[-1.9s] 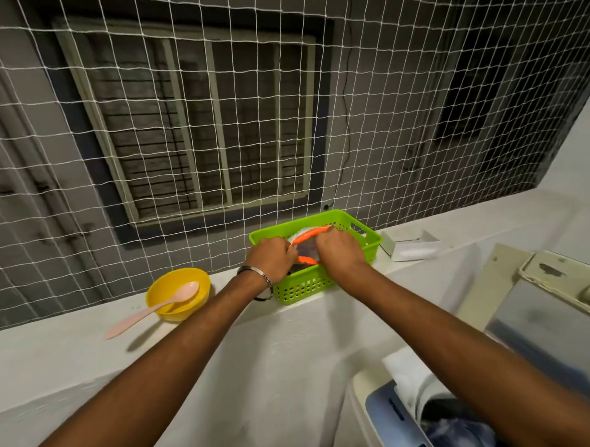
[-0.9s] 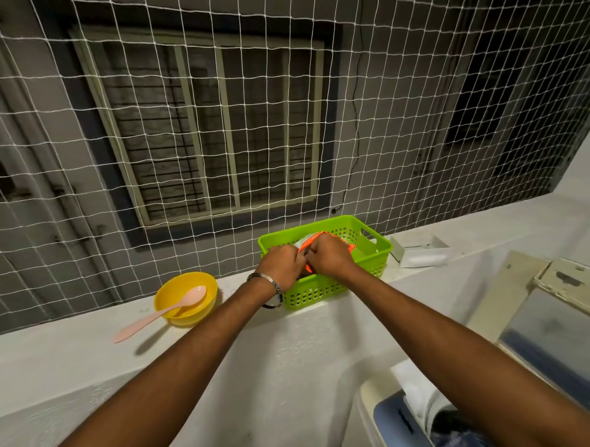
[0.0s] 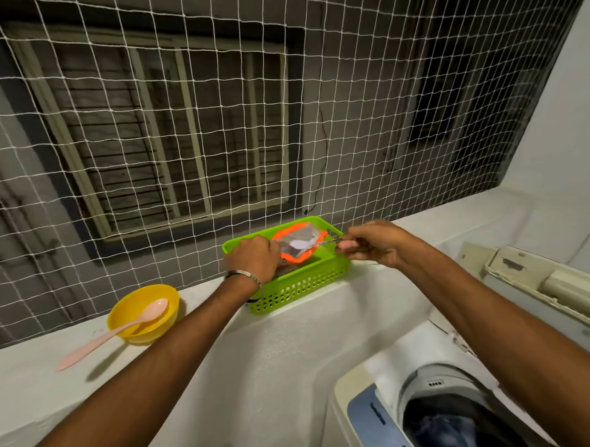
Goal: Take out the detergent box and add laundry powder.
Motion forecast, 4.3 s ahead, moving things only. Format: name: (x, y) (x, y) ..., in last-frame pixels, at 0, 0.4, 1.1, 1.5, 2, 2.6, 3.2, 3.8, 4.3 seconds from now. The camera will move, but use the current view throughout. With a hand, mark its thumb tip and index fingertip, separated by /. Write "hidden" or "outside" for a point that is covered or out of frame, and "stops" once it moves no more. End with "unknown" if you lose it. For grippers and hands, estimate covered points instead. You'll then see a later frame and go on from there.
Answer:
small metal spoon: (315, 243) (375, 227) (415, 240) (412, 239) (406, 237) (404, 238) (404, 239) (330, 240) hidden
right hand: (344, 235)/(342, 239) (403, 230)/(401, 229) (433, 245)/(430, 248) (432, 244)/(422, 250) (428, 251)/(427, 254) (427, 259)/(426, 258) (422, 247)/(414, 251) (358, 242)/(354, 246) (308, 247)/(307, 248)

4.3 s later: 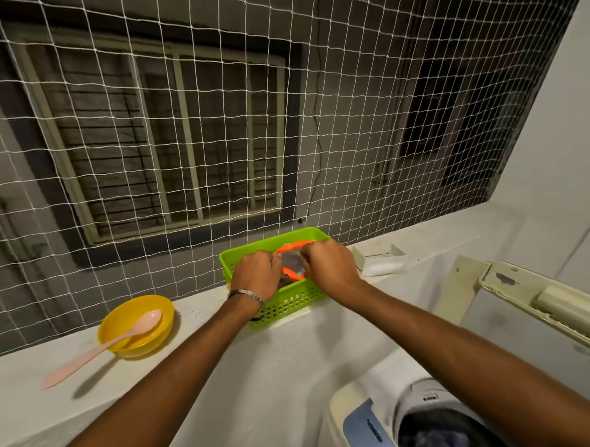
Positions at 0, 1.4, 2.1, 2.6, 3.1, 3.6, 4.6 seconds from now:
small metal spoon: hidden hidden (309, 257) (349, 253) (396, 251) (386, 257) (377, 258)
orange laundry powder pouch: (291, 261) (286, 262) (298, 259) (301, 262) stops
left hand: (278, 251)/(272, 271) (278, 258)/(279, 271) (274, 252)/(274, 269) (280, 255)/(276, 275) (281, 258)/(277, 278) (281, 257)/(280, 276) (281, 256)/(284, 274)
right hand: (309, 260)/(307, 260) (284, 267)/(288, 276) (326, 250)/(321, 257) (379, 252)/(375, 254) (421, 254)/(414, 255) (403, 264)/(398, 267) (388, 263)/(388, 268)

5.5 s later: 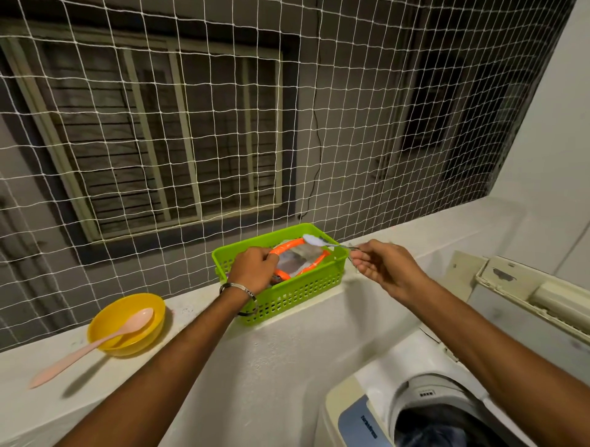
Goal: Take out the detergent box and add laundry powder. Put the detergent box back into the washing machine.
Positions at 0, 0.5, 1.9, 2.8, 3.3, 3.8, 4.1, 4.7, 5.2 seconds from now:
white detergent drawer: (377, 256) (377, 256) (377, 256) (380, 258) (444, 286) (502, 383) (506, 418) (508, 430) (511, 428)
small metal spoon: (332, 244) (305, 258) hidden hidden hidden hidden hidden hidden hidden
orange laundry powder pouch: (297, 259) (291, 259) (284, 265) (284, 265) (284, 265) (284, 265) hidden hidden hidden
left hand: (273, 252)/(276, 270) (272, 252)/(267, 273) (383, 254)/(382, 264) (377, 263)/(363, 255) (427, 281)/(422, 277) (472, 373)/(471, 368) (477, 412)/(488, 402) (480, 420)/(479, 407) (484, 412)/(481, 403)
right hand: (361, 248)/(353, 249) (309, 256)/(303, 263) (401, 276)/(396, 273) (403, 255)/(401, 253) (470, 294)/(472, 301) (524, 412)/(541, 422) outside outside (534, 445)/(526, 443)

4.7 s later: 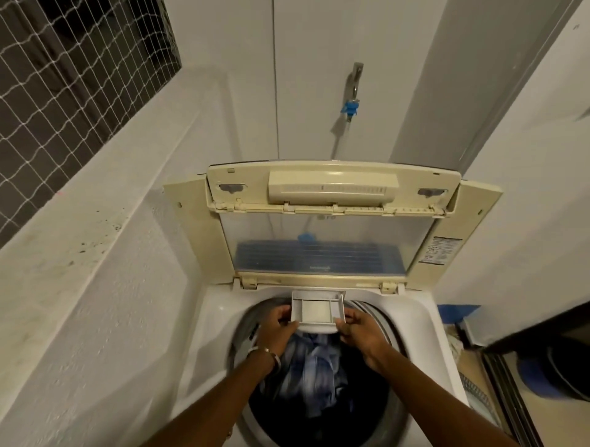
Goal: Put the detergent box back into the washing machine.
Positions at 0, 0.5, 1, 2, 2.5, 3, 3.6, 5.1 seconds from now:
left hand: (298, 324)/(292, 310) (297, 314)/(292, 304) (297, 307)/(291, 299) stops
right hand: (334, 322)/(332, 319) (335, 311)/(331, 312) (336, 307)/(331, 310) (334, 309)/(327, 310) (337, 305)/(330, 313) (336, 304)/(331, 310) (334, 310)/(329, 308) (339, 304)/(335, 310)

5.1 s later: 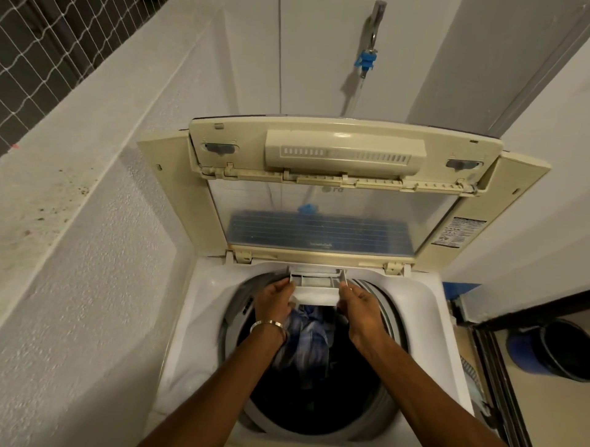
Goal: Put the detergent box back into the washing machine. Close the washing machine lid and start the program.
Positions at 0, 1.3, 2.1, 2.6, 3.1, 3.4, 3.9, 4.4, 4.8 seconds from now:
white detergent drawer: (316, 288) (316, 287) (317, 278) stops
left hand: (295, 285)/(295, 283) (293, 281)/(292, 279) (292, 288)/(292, 290) (306, 280)/(304, 273) (296, 280)/(301, 276) (286, 285)/(295, 284) (295, 273)/(300, 278) (340, 150)/(330, 112) (328, 159)/(315, 107)
right hand: (340, 285)/(335, 291) (338, 285)/(332, 286) (341, 293)/(338, 296) (330, 288)/(328, 276) (334, 291)/(330, 281) (338, 299)/(336, 290) (391, 261)/(382, 271) (400, 166)/(401, 112) (383, 169)/(381, 126)

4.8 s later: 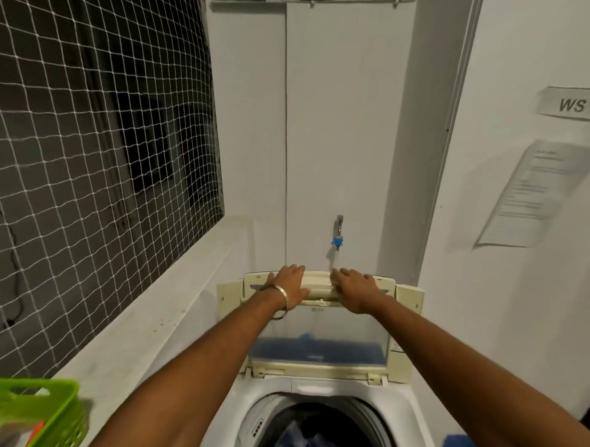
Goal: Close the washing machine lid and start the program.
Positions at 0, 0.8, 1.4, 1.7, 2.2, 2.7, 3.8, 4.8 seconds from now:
folding washing machine lid: (318, 321) (320, 339) (319, 394) (318, 435) (317, 439) stops
left hand: (309, 288)/(303, 267) (304, 311)/(305, 304) outside/(293, 442) outside outside outside outside outside
right hand: (334, 292)/(332, 274) (333, 312)/(333, 307) outside/(334, 436) outside outside outside outside outside

